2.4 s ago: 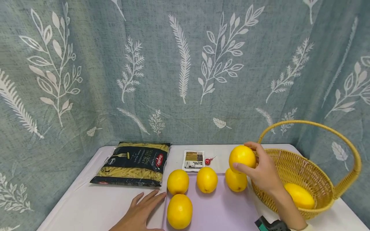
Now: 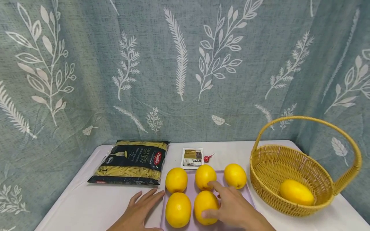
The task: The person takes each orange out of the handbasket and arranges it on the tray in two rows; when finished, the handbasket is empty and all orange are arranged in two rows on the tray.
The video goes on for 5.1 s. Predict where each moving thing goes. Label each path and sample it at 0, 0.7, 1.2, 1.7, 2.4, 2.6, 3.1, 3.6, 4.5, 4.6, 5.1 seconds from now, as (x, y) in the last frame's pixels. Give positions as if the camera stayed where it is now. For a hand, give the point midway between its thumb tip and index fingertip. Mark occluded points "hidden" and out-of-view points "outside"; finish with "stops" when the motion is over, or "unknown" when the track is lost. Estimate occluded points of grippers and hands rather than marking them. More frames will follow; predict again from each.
yellow orange: (297, 192) (297, 192) (297, 192) (297, 192) (296, 196) (296, 195) (294, 183) (283, 178) (253, 199) (251, 201) (247, 206)
right hand: (196, 196) (224, 173) (250, 163) (269, 168) (271, 183) (272, 183) (270, 169) (260, 163) (232, 184) (231, 187) (229, 192)

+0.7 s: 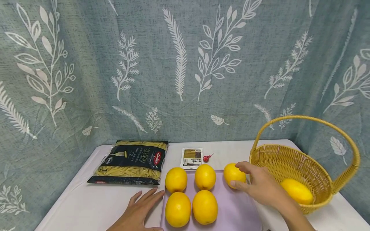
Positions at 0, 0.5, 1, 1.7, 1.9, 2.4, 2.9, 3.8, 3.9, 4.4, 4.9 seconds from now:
yellow orange: (297, 192) (297, 192) (297, 192) (295, 195) (294, 193) (292, 182) (282, 177) (252, 198) (250, 200) (246, 205) (243, 204)
right hand: (223, 172) (250, 163) (268, 167) (270, 182) (271, 182) (269, 168) (259, 162) (231, 183) (230, 186) (228, 192) (228, 191)

